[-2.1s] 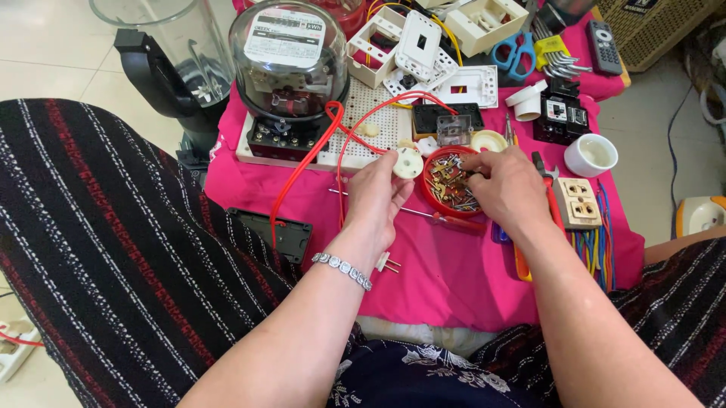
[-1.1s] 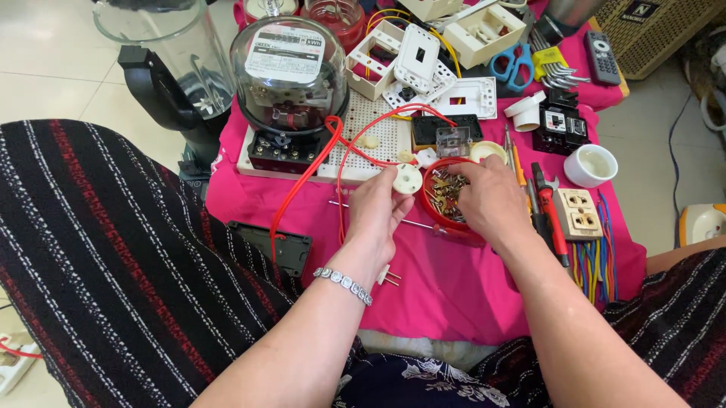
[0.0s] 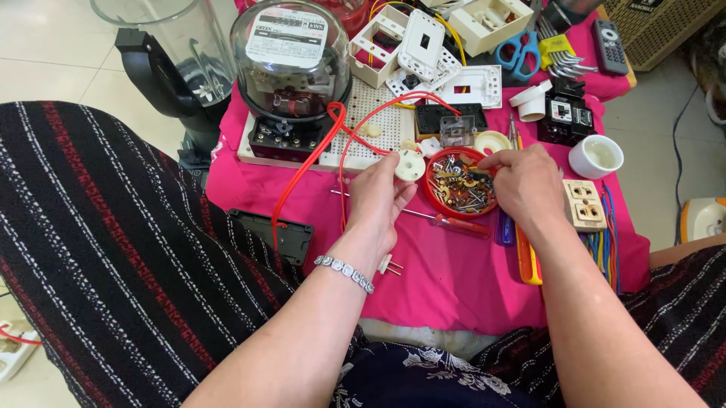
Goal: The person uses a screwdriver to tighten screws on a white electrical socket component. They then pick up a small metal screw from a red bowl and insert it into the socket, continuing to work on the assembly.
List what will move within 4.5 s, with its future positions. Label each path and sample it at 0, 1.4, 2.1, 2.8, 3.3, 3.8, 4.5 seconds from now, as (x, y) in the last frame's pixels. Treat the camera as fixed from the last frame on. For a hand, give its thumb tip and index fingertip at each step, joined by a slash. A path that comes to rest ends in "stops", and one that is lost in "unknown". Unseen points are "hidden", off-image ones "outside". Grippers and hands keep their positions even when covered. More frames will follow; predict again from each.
right hand: (513, 173)/(481, 166) (521, 170)/(490, 171) (477, 197)/(479, 184) (490, 172)/(500, 169) (476, 178)/(465, 174) (478, 187)/(461, 179) (466, 204)/(461, 203)

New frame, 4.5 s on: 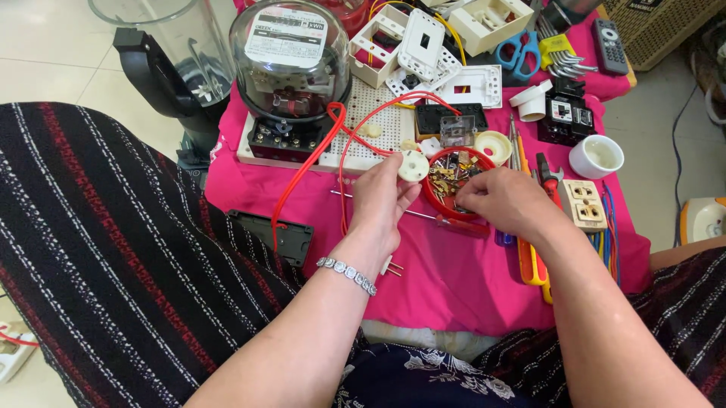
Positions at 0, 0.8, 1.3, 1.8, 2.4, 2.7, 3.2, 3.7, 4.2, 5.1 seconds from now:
round white socket component: (413, 167) (411, 168) (407, 168) (407, 167) (409, 165) (410, 165) (414, 166) (427, 167) stops
left hand: (398, 153)/(403, 161) (397, 155)/(400, 163) (392, 155)/(396, 162) (391, 155)/(396, 161) (393, 154)/(399, 160) (394, 154)/(400, 161) (397, 155)/(402, 161) (414, 154)/(415, 157) (421, 155)/(421, 159) (421, 156)/(421, 158)
right hand: (465, 205)/(460, 203) (465, 200)/(459, 205) (467, 206)/(464, 209) (467, 209)/(463, 210) (460, 207)/(461, 209) (461, 206)/(464, 212) (465, 203)/(468, 209) (456, 153)/(455, 146) (445, 156)/(446, 149) (445, 154)/(445, 146)

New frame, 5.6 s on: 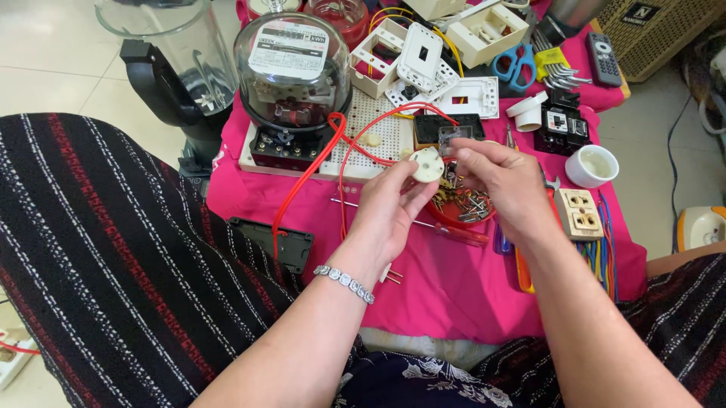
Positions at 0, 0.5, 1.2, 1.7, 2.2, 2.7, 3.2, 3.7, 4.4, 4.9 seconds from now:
right hand: (459, 155)/(457, 141) (512, 202)/(484, 205) (515, 195)/(488, 194) (537, 202)/(498, 199) (519, 192)/(487, 189) (486, 188)/(453, 181) (479, 190)/(450, 184) (480, 183)/(452, 170) (491, 187)/(465, 190) (484, 189)/(453, 181)

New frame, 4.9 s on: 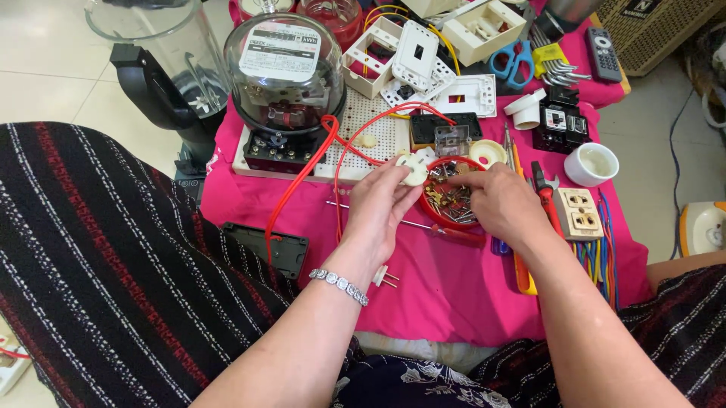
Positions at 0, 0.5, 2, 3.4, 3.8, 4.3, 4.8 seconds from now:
right hand: (482, 192)/(451, 184) (478, 193)/(445, 193) (473, 187)/(444, 172) (504, 180)/(477, 176) (500, 189)/(465, 187) (498, 190)/(465, 182) (523, 183)/(491, 179)

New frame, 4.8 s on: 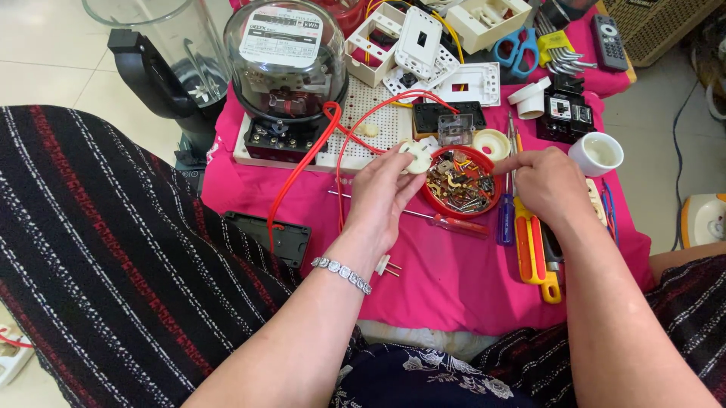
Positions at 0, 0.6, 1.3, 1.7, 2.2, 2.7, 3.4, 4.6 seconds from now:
right hand: (529, 174)/(495, 170) (529, 179)/(498, 178) (516, 193)/(479, 193) (513, 193)/(476, 195) (519, 188)/(480, 189) (527, 194)/(486, 200) (484, 200)/(470, 199) (470, 193)/(475, 198)

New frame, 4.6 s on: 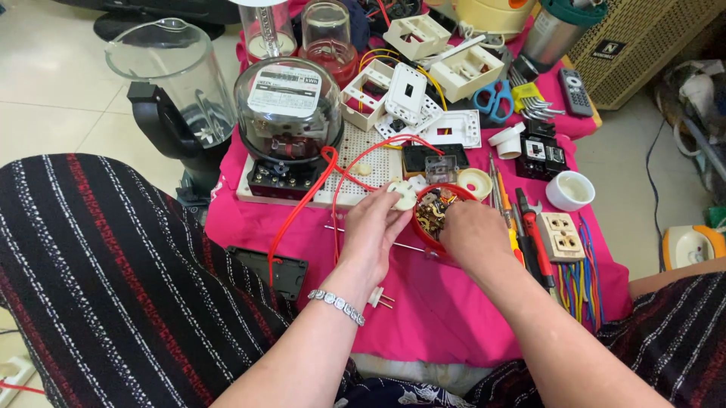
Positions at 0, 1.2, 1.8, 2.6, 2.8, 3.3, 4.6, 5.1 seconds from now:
round white socket component: (402, 195) (386, 188) (383, 190) (383, 191) (382, 190) (365, 176) (356, 171) (359, 169)
left hand: (397, 191)/(391, 182) (377, 185)/(372, 180) (381, 187)/(373, 180) (380, 189)/(372, 180) (379, 187)/(371, 180) (361, 175)/(352, 168) (353, 172)/(343, 165) (357, 170)/(349, 164)
right hand: (453, 223)/(458, 228) (440, 222)/(437, 219) (432, 227)/(427, 222) (425, 221)/(424, 208) (445, 215)/(447, 203) (480, 208)/(481, 201) (388, 219)/(381, 223) (380, 227)/(381, 223)

